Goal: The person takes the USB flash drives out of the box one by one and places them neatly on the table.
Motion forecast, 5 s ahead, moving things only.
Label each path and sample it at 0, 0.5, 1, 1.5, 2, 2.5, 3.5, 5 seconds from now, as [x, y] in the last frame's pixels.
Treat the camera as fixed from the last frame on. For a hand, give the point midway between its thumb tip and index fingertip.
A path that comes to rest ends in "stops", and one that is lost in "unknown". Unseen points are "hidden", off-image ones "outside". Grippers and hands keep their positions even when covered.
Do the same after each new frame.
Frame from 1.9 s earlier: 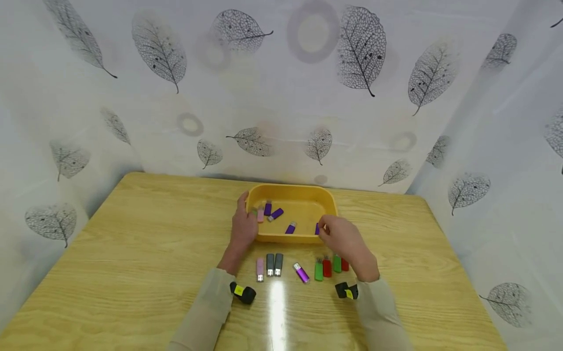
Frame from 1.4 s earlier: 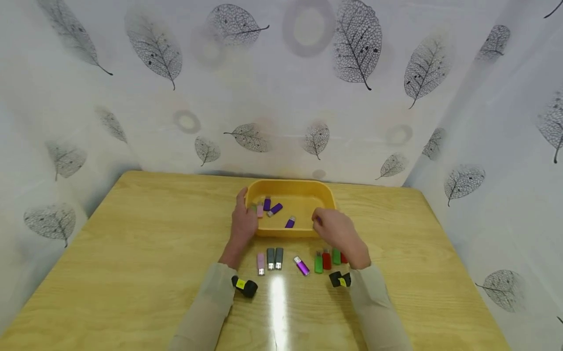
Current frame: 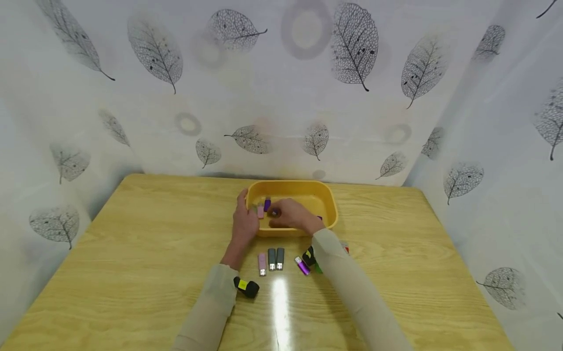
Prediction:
right hand: [268, 220] [272, 214] [275, 210] [277, 212] [277, 214] [277, 215] [276, 215] [272, 215]

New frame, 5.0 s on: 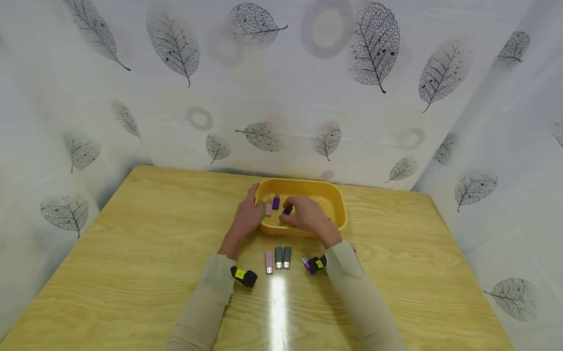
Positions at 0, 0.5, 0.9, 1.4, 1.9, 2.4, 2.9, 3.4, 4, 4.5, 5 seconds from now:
purple USB flash drive: [288, 211] [283, 224] [283, 228] [284, 230] [277, 236] [264, 254] [258, 259] stops
right hand: [281, 214] [277, 231] [279, 235] [279, 236] [272, 243] [261, 261] [257, 264] [254, 264] [254, 264] [261, 243] [294, 217]

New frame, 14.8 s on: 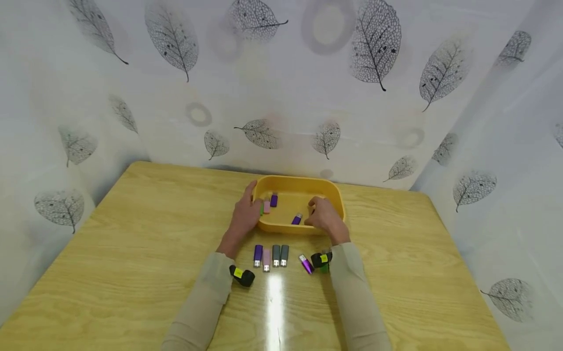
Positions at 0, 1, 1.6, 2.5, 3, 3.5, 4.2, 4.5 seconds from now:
purple USB flash drive: [312, 210] [313, 209] [313, 210] [312, 205] [313, 205] [312, 202] [296, 217] [295, 219]
right hand: [306, 214] [307, 215] [307, 213] [307, 207] [307, 206] [308, 203] [291, 218] [290, 223]

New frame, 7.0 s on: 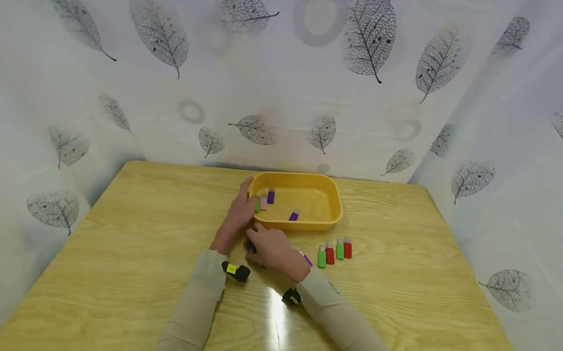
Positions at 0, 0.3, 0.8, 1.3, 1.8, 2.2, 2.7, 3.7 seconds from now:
right hand: [249, 250] [247, 250] [261, 230] [289, 214] [288, 221] [290, 221] [291, 222] [286, 216]

